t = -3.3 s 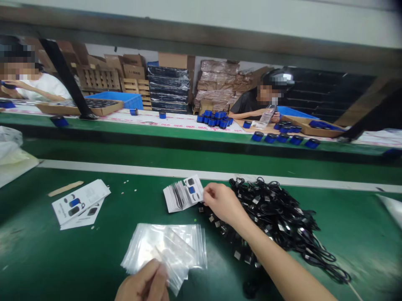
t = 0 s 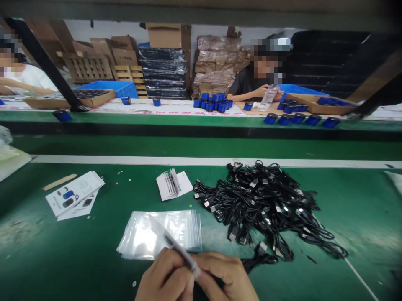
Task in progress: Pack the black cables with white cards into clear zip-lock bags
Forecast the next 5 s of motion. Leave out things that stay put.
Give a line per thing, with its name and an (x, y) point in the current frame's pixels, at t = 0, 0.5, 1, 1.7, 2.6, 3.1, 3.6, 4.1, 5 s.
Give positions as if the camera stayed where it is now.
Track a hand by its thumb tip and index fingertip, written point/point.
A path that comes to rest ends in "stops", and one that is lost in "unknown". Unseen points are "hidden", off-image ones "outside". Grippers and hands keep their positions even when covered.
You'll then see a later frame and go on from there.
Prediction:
clear zip-lock bag: (174, 243) (182, 262) (177, 256) (170, 250) (182, 255) (182, 278) (183, 279) (185, 278) (187, 278)
white printed card: (180, 250) (176, 257) (172, 252) (166, 246) (179, 253) (177, 283) (182, 287) (184, 287) (186, 286)
coiled black USB cable: (258, 260) (258, 260) (240, 268) (198, 257) (180, 250) (175, 277) (180, 283) (182, 283) (184, 284)
right hand: (193, 270)/(177, 265) (198, 268)/(192, 270) (245, 268)/(225, 251) (214, 265)/(202, 255) (195, 266)/(191, 262) (197, 273)/(194, 269) (204, 255)/(205, 268) (201, 259)/(200, 263) (200, 255)/(200, 265)

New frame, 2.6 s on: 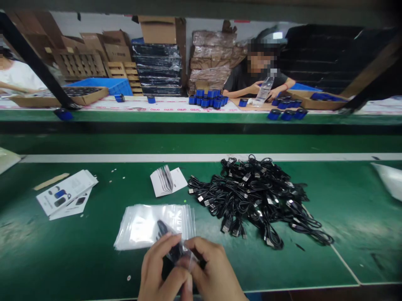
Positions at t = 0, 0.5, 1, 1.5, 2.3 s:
clear zip-lock bag: (175, 248) (174, 270) (176, 271) (177, 270) (179, 269)
white printed card: (172, 247) (169, 274) (174, 279) (175, 278) (177, 277)
coiled black USB cable: (173, 244) (166, 269) (170, 274) stops
right hand: (188, 259)/(183, 255) (189, 265)/(185, 261) (196, 247)/(197, 259) (193, 251)/(192, 255) (192, 247)/(192, 257)

